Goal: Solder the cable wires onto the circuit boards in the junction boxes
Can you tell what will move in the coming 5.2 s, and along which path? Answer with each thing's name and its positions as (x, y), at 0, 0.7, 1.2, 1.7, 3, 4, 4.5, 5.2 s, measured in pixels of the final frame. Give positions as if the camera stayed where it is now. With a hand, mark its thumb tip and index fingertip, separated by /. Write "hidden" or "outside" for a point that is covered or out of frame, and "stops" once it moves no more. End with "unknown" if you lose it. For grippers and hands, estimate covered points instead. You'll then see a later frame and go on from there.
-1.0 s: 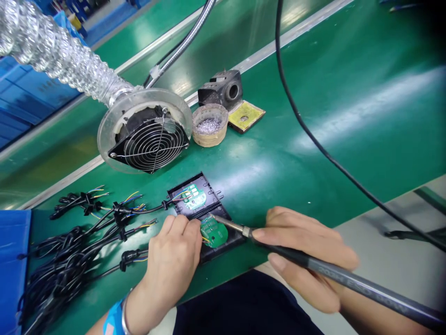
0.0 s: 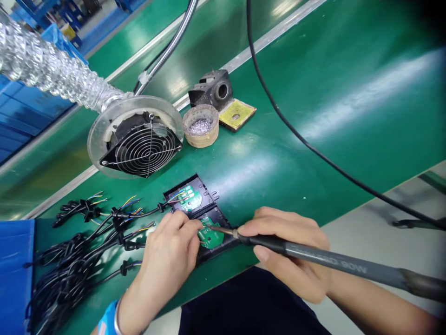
soldering iron: (310, 254) (307, 256) (298, 284) (321, 271) (310, 261) (310, 257) (322, 262) (267, 259)
short black connector cable: (134, 245) (134, 251) (133, 253) (135, 253) (147, 272) (148, 267) (147, 269) (161, 241)
left hand: (193, 230)/(200, 228) (187, 233)/(200, 225) (188, 233)/(201, 224) (193, 236)/(201, 227) (202, 232)/(205, 236) (203, 231)/(206, 234) (204, 231)/(206, 235) (158, 237)/(162, 200)
right hand: (259, 246)/(240, 236) (257, 245)/(237, 238) (260, 261)/(238, 258) (268, 248)/(251, 230) (265, 252)/(246, 245) (267, 247)/(246, 240) (276, 252)/(256, 245) (233, 244)/(231, 229)

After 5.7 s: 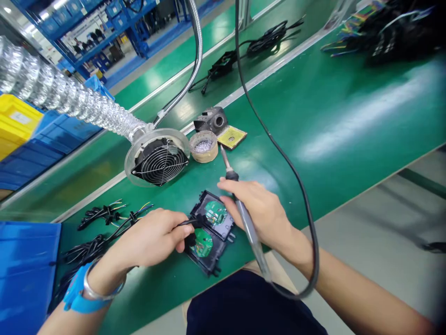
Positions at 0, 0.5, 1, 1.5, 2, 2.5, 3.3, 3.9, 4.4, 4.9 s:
soldering iron: (244, 214) (220, 244) (210, 235) (219, 238) (231, 220) (223, 210) (218, 213) (224, 215) (217, 219) (217, 219)
black junction box with circuit board: (215, 214) (192, 212) (181, 222) (184, 219) (192, 212) stops
short black connector cable: (187, 223) (178, 233) (164, 265) stops
short black connector cable: (174, 234) (186, 258) (174, 276) stops
bundled black power cable: hidden hidden (103, 278) (117, 270) (134, 217) (123, 204) (122, 205) (122, 206) (121, 204) (125, 201)
left hand: (191, 225)/(185, 246) (182, 257)/(170, 230) (136, 240)/(139, 232) (136, 278)/(150, 264) (175, 210)/(177, 224) (186, 208)/(192, 218) (183, 207)/(183, 211) (179, 215)/(178, 217) (173, 211)/(172, 214) (180, 208)/(177, 219)
right hand: (225, 201)/(218, 191) (212, 229)/(193, 230) (198, 228)/(187, 229) (201, 227)/(190, 227) (203, 215)/(197, 205) (197, 201)/(194, 192) (189, 205)/(188, 193) (194, 204)/(191, 196) (186, 208)/(186, 199) (189, 213)/(185, 197)

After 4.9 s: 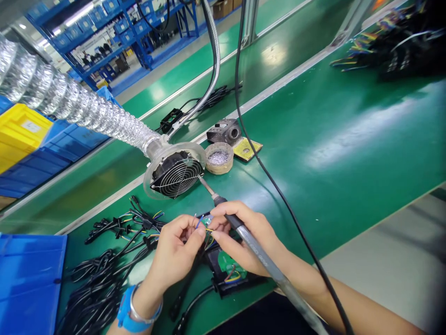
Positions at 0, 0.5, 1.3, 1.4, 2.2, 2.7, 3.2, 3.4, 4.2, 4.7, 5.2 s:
soldering iron: (252, 243) (246, 244) (282, 212) (278, 213) (262, 206) (262, 204) (267, 201) (268, 202) (272, 203) (279, 202) (278, 212)
left hand: (206, 226)/(201, 238) (209, 227)/(202, 236) (204, 223)/(203, 233) (204, 224)/(203, 233) (204, 225)/(203, 235) (205, 225)/(203, 233) (204, 225)/(203, 233) (204, 225)/(204, 234) (204, 225)/(203, 234) (208, 225)/(207, 228) (208, 220)/(209, 225)
right hand: (217, 233)/(213, 216) (217, 227)/(210, 220) (254, 218)/(241, 214) (248, 219)/(234, 218) (241, 215)/(226, 217) (241, 214)/(227, 217) (248, 210)/(235, 212) (246, 211)/(233, 215) (251, 212)/(236, 212) (259, 209)/(243, 202) (256, 217)/(240, 213)

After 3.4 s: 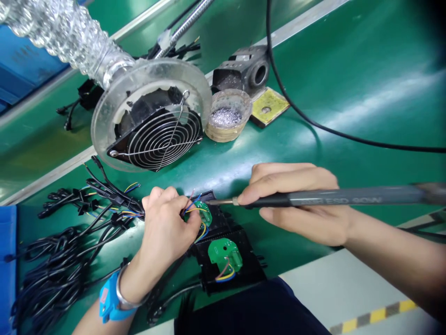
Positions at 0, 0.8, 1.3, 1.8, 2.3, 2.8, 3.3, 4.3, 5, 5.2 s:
soldering iron: (314, 197) (325, 202) (344, 203) (328, 216) (304, 230) (304, 234) (329, 235) (326, 238) (300, 234) (307, 235)
left hand: (191, 208)/(190, 218) (190, 207)/(188, 219) (195, 209)/(194, 212) stops
right hand: (261, 203)/(242, 209) (271, 206)/(250, 208) (285, 203)/(269, 195) (275, 213)/(254, 207) (257, 221)/(234, 215) (258, 225)/(235, 218) (279, 218)/(273, 196) (270, 215)/(255, 196) (254, 224)/(231, 212) (261, 224)/(238, 214)

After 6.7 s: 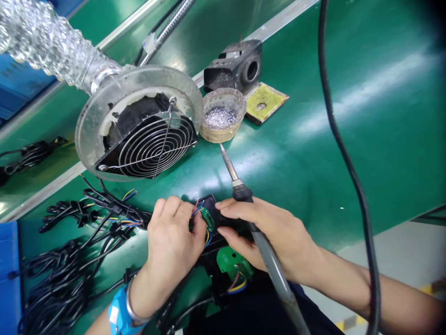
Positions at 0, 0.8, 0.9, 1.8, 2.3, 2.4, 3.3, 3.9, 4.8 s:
soldering iron: (265, 249) (263, 248) (264, 248) (341, 277) (311, 276) (311, 277) (346, 288) (259, 261) (265, 260)
left hand: (195, 211)/(195, 216) (201, 222)/(206, 220) (205, 223)/(208, 217) (196, 213)/(203, 214) (197, 214)/(203, 214) (197, 214)/(203, 214) (199, 217)/(204, 217) (197, 218)/(204, 216) (200, 212)/(207, 212)
right hand: (227, 228)/(220, 217) (230, 224)/(217, 216) (231, 221)/(219, 213) (281, 250)/(250, 228) (266, 249)/(242, 242) (264, 249)/(240, 240) (279, 245)/(266, 225) (221, 219)/(208, 213) (233, 216)/(217, 204)

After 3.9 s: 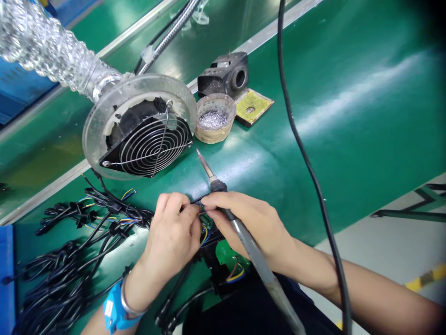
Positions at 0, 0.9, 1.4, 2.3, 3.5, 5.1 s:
soldering iron: (249, 246) (256, 245) (316, 257) (311, 267) (270, 261) (317, 285)
black junction box with circuit board: (208, 221) (209, 217) (210, 215) (210, 215) (207, 221) (193, 214)
bundled black power cable: (113, 202) (114, 201) (115, 200) (116, 200) (114, 212) (114, 210)
left hand: (193, 213)/(201, 211) (197, 208)/(203, 207) (198, 208)/(202, 207) (200, 209)/(201, 210) (199, 216)/(198, 223) (143, 304)/(150, 270)
right hand: (215, 211)/(203, 206) (227, 209)/(211, 197) (274, 241)/(251, 224) (266, 243)/(242, 228) (231, 236)/(219, 225) (240, 233)/(237, 216)

